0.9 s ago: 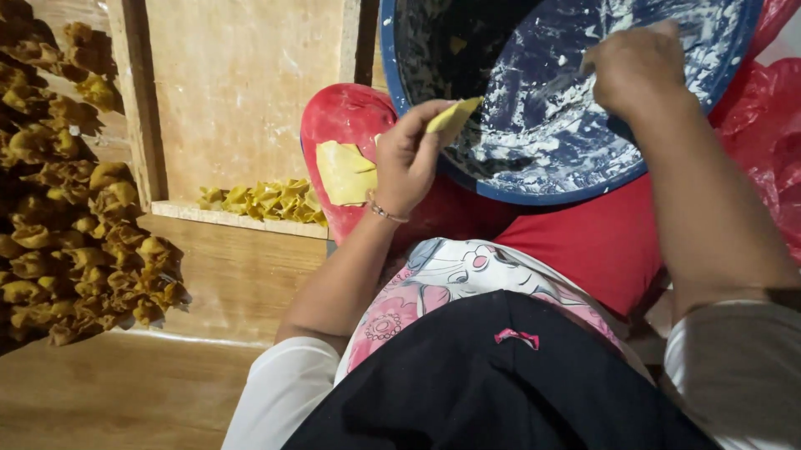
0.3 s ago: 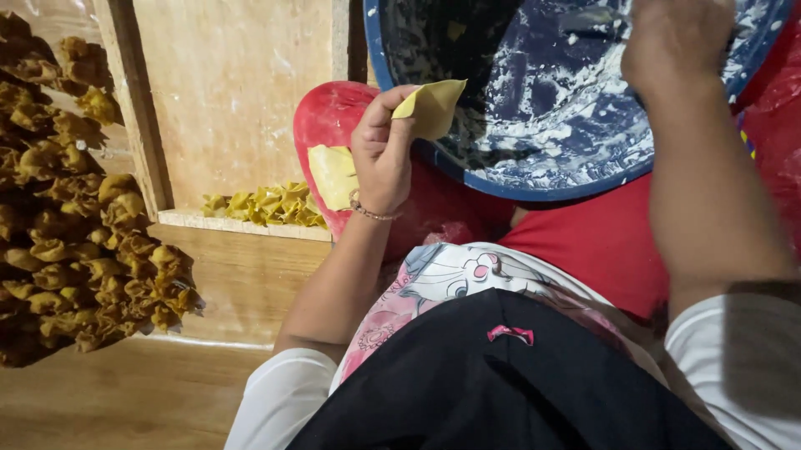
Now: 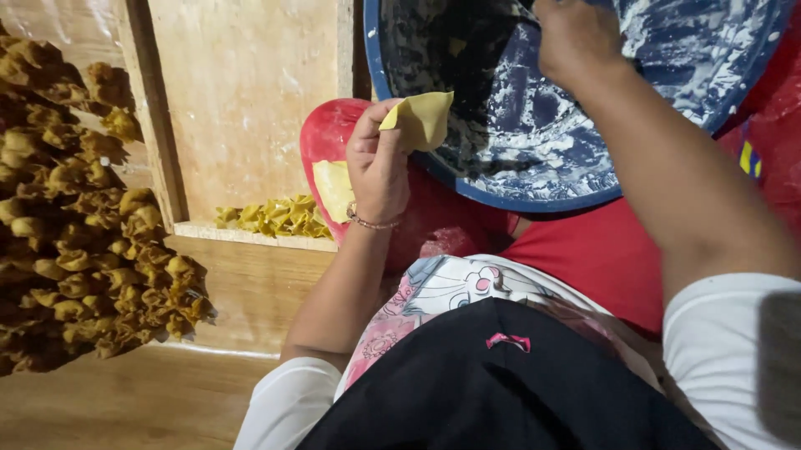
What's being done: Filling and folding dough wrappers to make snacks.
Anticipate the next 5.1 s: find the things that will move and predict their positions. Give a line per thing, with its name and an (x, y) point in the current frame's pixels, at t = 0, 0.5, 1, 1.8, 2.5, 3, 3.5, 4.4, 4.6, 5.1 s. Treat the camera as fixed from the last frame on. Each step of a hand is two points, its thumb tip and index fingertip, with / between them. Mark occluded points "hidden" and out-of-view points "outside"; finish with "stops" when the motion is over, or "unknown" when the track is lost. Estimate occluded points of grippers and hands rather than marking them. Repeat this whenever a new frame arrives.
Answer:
metal fork: (531, 13) (492, 57) (509, 99) (511, 137) (495, 111) (523, 80) hidden hidden hidden (530, 42)
left hand: (394, 124)/(399, 103) (390, 122)/(394, 101) (389, 124)/(393, 102) (392, 115)/(398, 95) (389, 119)/(395, 98) (382, 120)/(387, 100) (376, 118)/(384, 97) (376, 119)/(384, 98) (382, 118)/(389, 98) (384, 117)/(391, 97)
right hand: (563, 44)/(536, 9) (537, 74)/(503, 59) (558, 99)/(513, 90) (534, 132)/(516, 137) (505, 107)/(495, 109) (561, 98)/(534, 91) (667, 38)/(657, 49) (558, 54)/(560, 53) (538, 69)/(541, 66) (580, 58)/(558, 42)

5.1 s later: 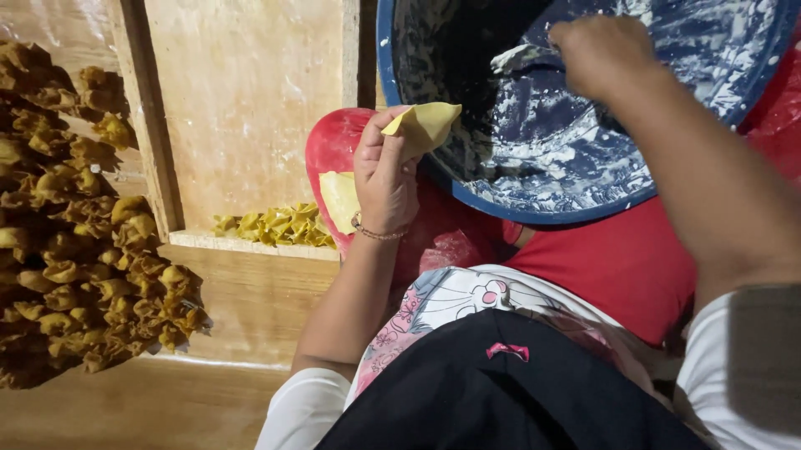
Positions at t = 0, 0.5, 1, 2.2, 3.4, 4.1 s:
yellow dough wrapper: (425, 126) (421, 129) (422, 129) (425, 125) (439, 123) (403, 120)
metal fork: (536, 55) (513, 128) (466, 92) (512, 150) (490, 142) (467, 133)
left hand: (399, 131)/(406, 111) (388, 134)/(396, 112) (396, 134)/(403, 113) (388, 133)/(398, 108) (399, 123)/(422, 112) (362, 125)/(386, 109)
right hand: (585, 72)/(564, 56) (552, 127)/(538, 128) (517, 102)/(495, 93) (533, 141)/(529, 147) (518, 146)/(510, 138) (523, 142)/(518, 132)

